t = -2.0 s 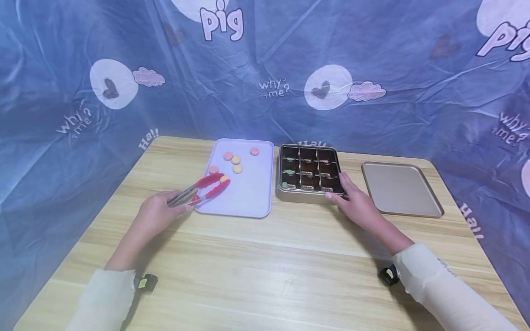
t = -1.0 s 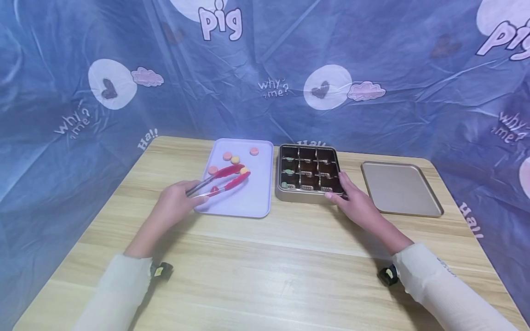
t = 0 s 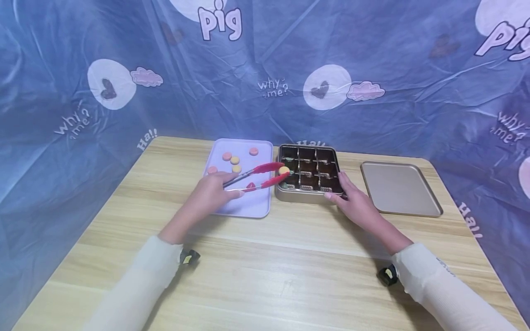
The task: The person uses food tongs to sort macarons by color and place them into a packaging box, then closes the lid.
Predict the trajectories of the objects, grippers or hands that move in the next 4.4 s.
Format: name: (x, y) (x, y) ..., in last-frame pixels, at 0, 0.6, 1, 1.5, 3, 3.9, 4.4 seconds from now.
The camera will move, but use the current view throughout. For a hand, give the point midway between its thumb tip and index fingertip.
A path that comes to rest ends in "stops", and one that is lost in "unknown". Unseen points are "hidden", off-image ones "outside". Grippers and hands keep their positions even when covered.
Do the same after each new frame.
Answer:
red-tipped food tongs: (253, 178) (276, 181) (280, 182) (279, 181) (219, 175) (215, 179) (215, 180)
yellow macaron: (284, 170) (306, 175) (310, 177) (307, 187) stops
left hand: (244, 184) (267, 187) (273, 188) (271, 187) (208, 183) (204, 187) (205, 186)

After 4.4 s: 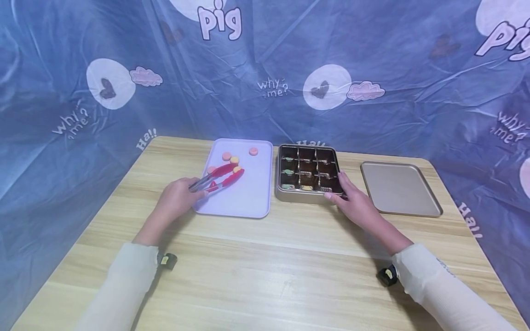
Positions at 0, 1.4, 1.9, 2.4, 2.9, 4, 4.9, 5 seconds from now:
red-tipped food tongs: (214, 180) (211, 182) (214, 179) (227, 174) (245, 170) (278, 169) (266, 167) (262, 166)
yellow macaron: (237, 169) (235, 170) (240, 168) (254, 164) (274, 160) (306, 163) (306, 173) (306, 173)
left hand: (204, 186) (199, 190) (203, 186) (218, 180) (235, 175) (271, 175) (259, 173) (254, 173)

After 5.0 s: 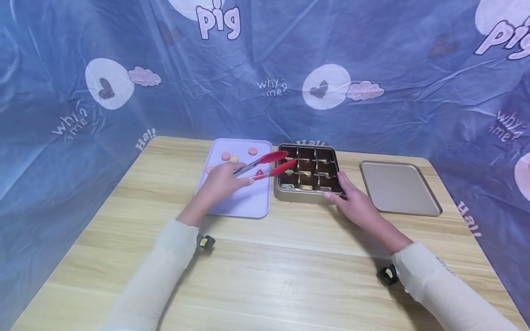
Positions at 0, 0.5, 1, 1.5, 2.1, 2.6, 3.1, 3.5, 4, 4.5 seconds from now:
red-tipped food tongs: (262, 165) (244, 167) (222, 173) (209, 175) (212, 171) (214, 170) (217, 170) (217, 170) (220, 168) (229, 164)
yellow macaron: (234, 159) (234, 159) (234, 159) (234, 159) (234, 159) (235, 158) (236, 160) (236, 160) (241, 157) (248, 156)
left hand: (254, 173) (235, 174) (214, 179) (200, 183) (202, 180) (205, 177) (208, 177) (208, 177) (211, 176) (220, 172)

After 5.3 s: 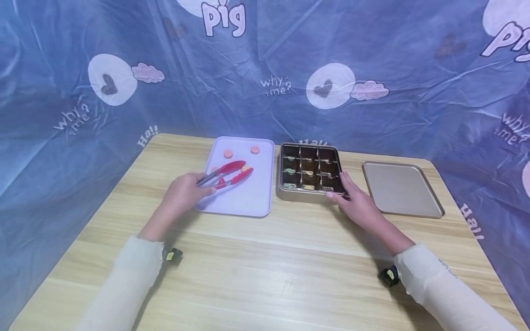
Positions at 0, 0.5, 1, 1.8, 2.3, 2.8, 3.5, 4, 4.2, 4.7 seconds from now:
red-tipped food tongs: (223, 177) (224, 179) (224, 178) (223, 180) (223, 180) (212, 187) (201, 192) stops
yellow macaron: (246, 168) (246, 169) (243, 169) (242, 171) hidden hidden (226, 182) stops
left hand: (213, 183) (214, 185) (214, 184) (214, 186) (213, 185) (201, 192) (191, 199) stops

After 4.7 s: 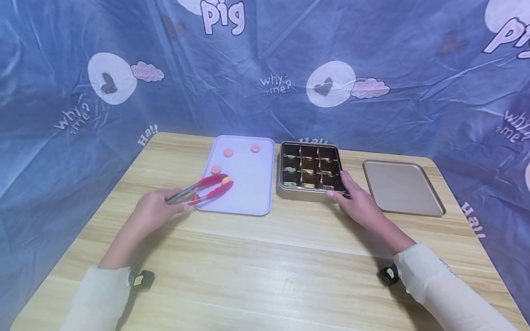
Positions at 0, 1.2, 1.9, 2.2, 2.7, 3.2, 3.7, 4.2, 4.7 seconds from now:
red-tipped food tongs: (198, 191) (227, 172) (248, 160) (262, 155) (284, 151) (288, 151) (289, 151) (283, 151) (256, 152)
yellow macaron: (225, 180) (254, 164) (275, 154) (290, 150) (309, 147) (312, 147) (310, 153) (309, 158) (309, 158)
left hand: (188, 199) (216, 178) (238, 165) (255, 160) (278, 157) (282, 157) (282, 160) (276, 160) (249, 158)

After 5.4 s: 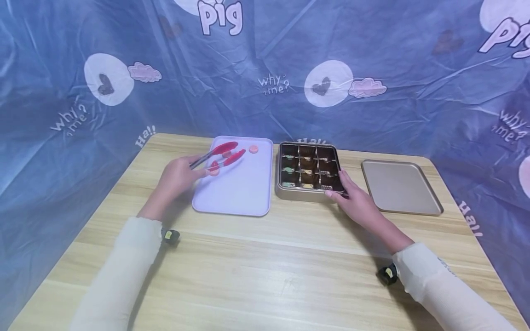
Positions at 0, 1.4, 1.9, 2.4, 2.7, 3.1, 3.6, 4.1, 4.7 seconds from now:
red-tipped food tongs: (215, 158) (205, 162) (205, 162) (218, 160) (234, 161) (255, 164) (281, 171) (302, 178) (303, 179)
pink macaron: (227, 154) (226, 153) (226, 151) (244, 150) (259, 152) (282, 157) (310, 166) (331, 176) hidden
left hand: (209, 164) (196, 169) (196, 168) (210, 166) (224, 167) (246, 170) (273, 177) (292, 179) (294, 181)

